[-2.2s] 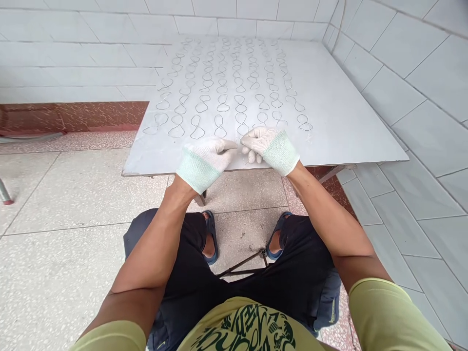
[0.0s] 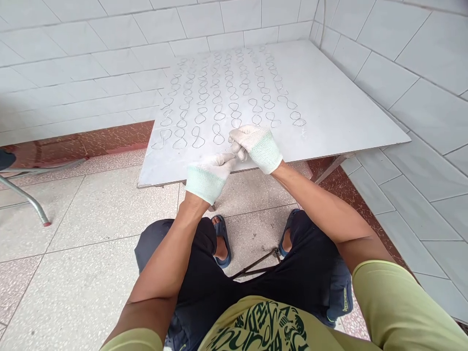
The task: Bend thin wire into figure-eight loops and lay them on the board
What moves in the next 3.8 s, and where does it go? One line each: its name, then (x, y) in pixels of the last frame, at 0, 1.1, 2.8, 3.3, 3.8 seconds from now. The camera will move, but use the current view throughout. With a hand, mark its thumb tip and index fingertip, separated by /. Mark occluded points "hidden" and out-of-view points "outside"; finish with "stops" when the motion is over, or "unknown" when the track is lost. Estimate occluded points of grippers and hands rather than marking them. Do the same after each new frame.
right hand: (222, 129)/(230, 141) (223, 115)/(236, 141) (219, 134)/(231, 147) (225, 131)/(229, 141) (228, 129)/(232, 142)

